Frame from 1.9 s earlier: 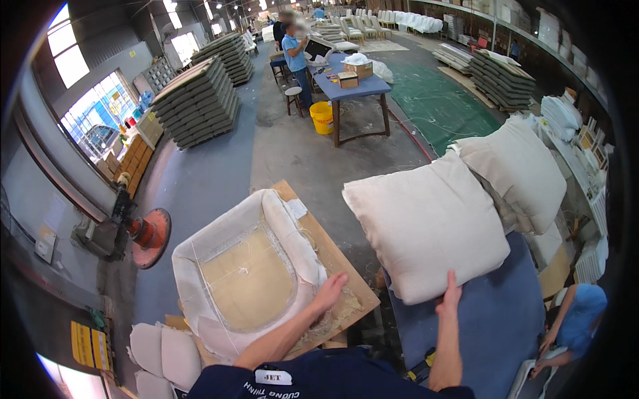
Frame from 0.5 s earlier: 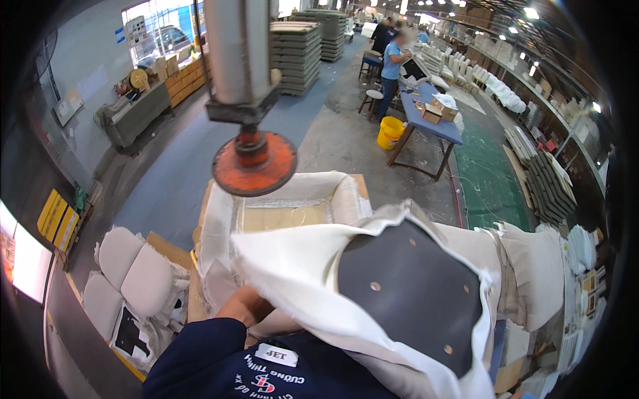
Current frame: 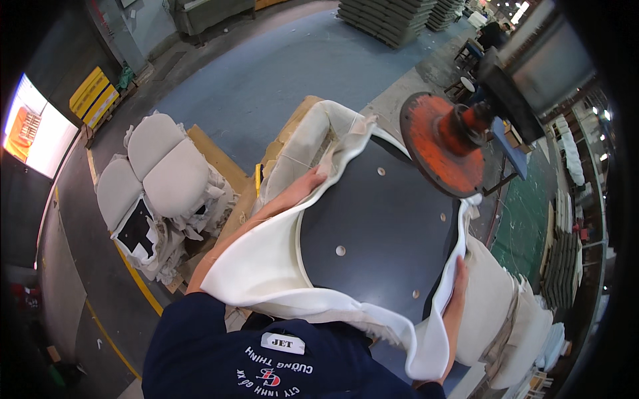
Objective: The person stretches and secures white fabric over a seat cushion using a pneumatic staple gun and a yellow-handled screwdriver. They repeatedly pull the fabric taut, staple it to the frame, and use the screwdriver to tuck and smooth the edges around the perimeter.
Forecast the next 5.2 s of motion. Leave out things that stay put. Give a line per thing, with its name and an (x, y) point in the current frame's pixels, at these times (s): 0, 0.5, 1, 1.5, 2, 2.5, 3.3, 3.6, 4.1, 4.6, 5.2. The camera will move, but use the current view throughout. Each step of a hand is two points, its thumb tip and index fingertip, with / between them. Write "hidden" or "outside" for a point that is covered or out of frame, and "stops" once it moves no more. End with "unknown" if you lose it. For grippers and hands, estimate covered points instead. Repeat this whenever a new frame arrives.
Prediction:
white fabric seat cushion with black base: (364, 234) (355, 218) (358, 220) (353, 218) (352, 223) (353, 227) (356, 216) (349, 213) (343, 210) (348, 207) (355, 208)
left hand: (324, 175)/(329, 168) (313, 166)/(306, 157) (314, 168)/(302, 155) (312, 162)/(303, 149) (313, 165)/(302, 151) (327, 144)/(321, 137) (314, 143)/(313, 135) (242, 187)/(247, 182) (242, 194)/(248, 189) (238, 187)/(244, 188) (231, 198)/(235, 187)
right hand: (464, 267)/(453, 262) (447, 242)/(446, 246) (439, 239)/(440, 245) (431, 240)/(431, 245) (429, 243)/(435, 245) (437, 217)/(445, 218) (438, 249)/(443, 244) (418, 329)/(420, 327) (398, 300)/(387, 292) (385, 318)/(382, 309) (377, 329)/(378, 323)

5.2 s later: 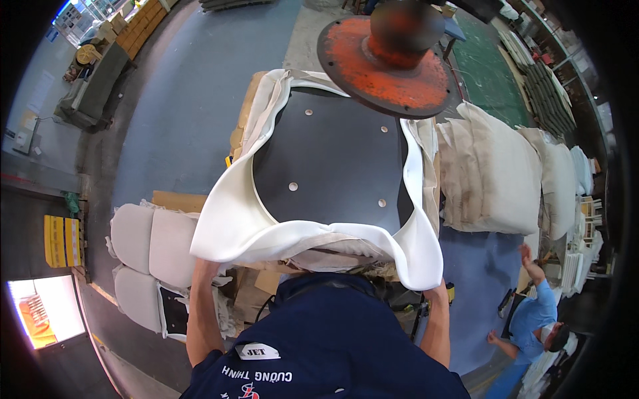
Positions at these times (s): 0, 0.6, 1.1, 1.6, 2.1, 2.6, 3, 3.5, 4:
left hand: (225, 238)/(222, 225) (205, 243)/(211, 237) (211, 244)/(212, 233) (222, 253)/(244, 250) (219, 225)/(225, 213) (255, 184)/(255, 185) (257, 189)/(260, 191) (259, 188)/(264, 188) (266, 199)/(269, 193)
right hand: (426, 257)/(422, 250) (424, 268)/(422, 263) (427, 270)/(428, 265) (413, 278)/(399, 272) (431, 242)/(426, 230) (406, 205)/(405, 200) (405, 201)/(403, 198) (408, 201)/(403, 198) (407, 200)/(408, 195)

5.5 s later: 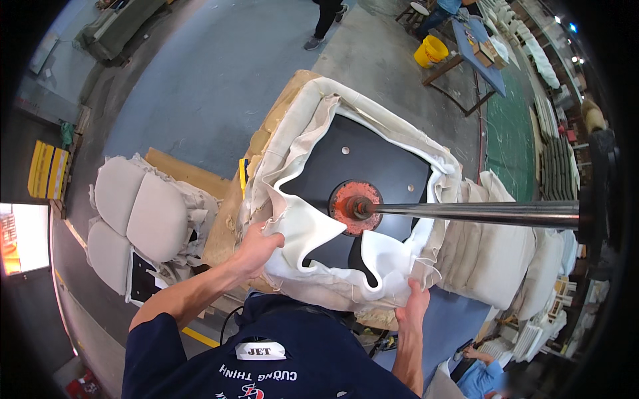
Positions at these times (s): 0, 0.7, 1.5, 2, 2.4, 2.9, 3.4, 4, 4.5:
white fabric seat cushion with black base: (354, 199) (350, 203) (344, 219) (386, 307) (352, 224) (347, 216) (348, 217) (351, 216) (352, 214)
yellow-handled screwdriver: (243, 180) (243, 180) (104, 132) (357, 366) (388, 343) (377, 336) (390, 323) (375, 328) (373, 329)
padded seat mould on wooden turntable: (339, 224) (339, 224) (336, 237) (378, 323) (342, 236) (337, 217) stops
left hand: (284, 240)/(289, 225) (223, 190)/(217, 189) (115, 122)/(120, 112) (332, 346)/(345, 337) (334, 296)/(346, 281) (338, 275)/(344, 259) (326, 273)/(336, 264) (322, 279)/(331, 268) (317, 277)/(334, 265)
right hand: (409, 279)/(412, 269) (397, 303)/(404, 292) (353, 276)/(353, 265) (348, 349)/(348, 317) (382, 339)/(386, 328) (376, 347)/(384, 334) (398, 341)/(399, 323) (378, 341)/(382, 325) (373, 342)/(381, 325)

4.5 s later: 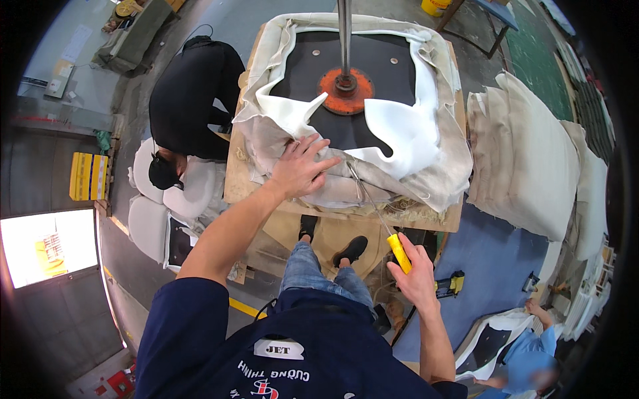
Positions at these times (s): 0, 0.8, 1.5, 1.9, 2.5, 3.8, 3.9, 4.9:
white fabric seat cushion with black base: (345, 100) (350, 102) (348, 99) (348, 97) (347, 99) (342, 93) (333, 95) (341, 93)
yellow-handled screwdriver: (390, 235) (387, 236) (386, 234) (387, 234) (388, 230) (354, 158) (343, 156) (356, 172)
left hand: (320, 175)/(337, 160) (320, 174)/(337, 160) (320, 173)/(337, 159) (322, 174)/(339, 158) (317, 172)/(333, 158) (321, 206)/(324, 182) (334, 163)/(329, 139) (341, 178)/(341, 170)
right hand: (396, 262)/(402, 234) (389, 258)/(395, 240) (391, 254)/(399, 236) (399, 250)/(392, 241) (404, 242)/(387, 247) (355, 177)/(353, 157) (350, 167)/(344, 145) (350, 181)/(352, 174)

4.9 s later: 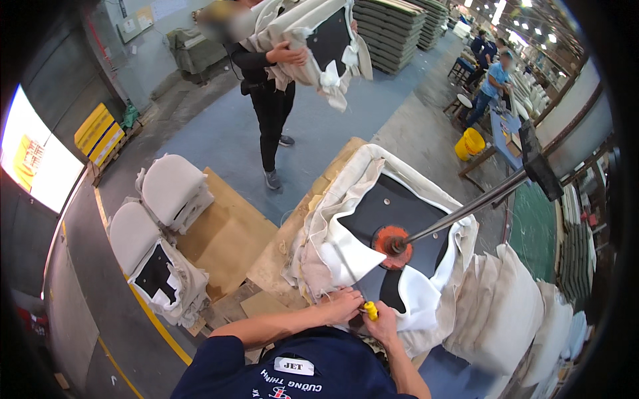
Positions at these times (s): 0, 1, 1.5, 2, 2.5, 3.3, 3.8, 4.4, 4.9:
white fabric seat cushion with black base: (387, 247) (375, 250) (395, 257) (396, 261) (393, 259) (388, 260) (388, 249) (393, 264) (387, 260)
yellow-handled screwdriver: (369, 307) (399, 306) (409, 346) (397, 384) (402, 360) (387, 341) (390, 334) (388, 353) (385, 385)
padded seat mould on wooden turntable: (374, 254) (374, 254) (377, 265) (374, 276) (378, 276) (371, 278) stops
left hand: (358, 310)/(360, 303) (342, 323)/(352, 314) (315, 300)/(329, 295) (398, 289)/(397, 273) (368, 311)/(359, 295) (346, 291)/(340, 281) (344, 283)/(341, 277) (373, 322)/(384, 304) (382, 320)/(391, 306)
right hand: (364, 314)/(367, 309) (366, 298)/(371, 295) (382, 330)/(387, 320) (379, 383)/(383, 379) (385, 365)/(388, 364) (377, 348)/(374, 355) (380, 344)/(378, 349) (381, 367)/(384, 364) outside/(392, 390)

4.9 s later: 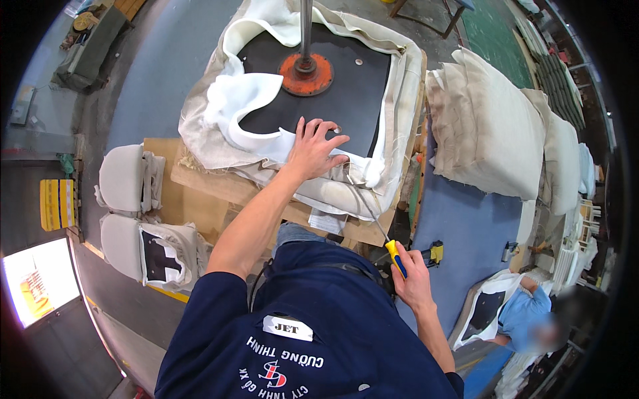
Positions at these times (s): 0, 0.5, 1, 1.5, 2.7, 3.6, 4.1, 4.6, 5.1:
yellow-handled screwdriver: (387, 239) (398, 231) (405, 223) (406, 224) (381, 241) (419, 235) (389, 239) (410, 220) (371, 231)
padded seat mould on wooden turntable: (305, 118) (305, 118) (305, 118) (305, 118) (305, 118) (305, 118) (309, 118) (317, 108) (301, 116)
left hand: (344, 161)/(345, 140) (347, 160)/(346, 141) (347, 159)/(347, 140) (347, 162)/(348, 142) (343, 160)/(348, 142) (338, 173)/(340, 156) (315, 176)/(307, 185) (302, 145)/(289, 141) (300, 154)/(305, 133)
right hand: (395, 268)/(398, 244) (407, 260)/(406, 236) (418, 250)/(412, 228) (415, 250)/(410, 227) (392, 255)/(383, 241) (416, 245)/(396, 238) (387, 249)/(379, 251) (402, 242)/(411, 227) (375, 255)/(380, 233)

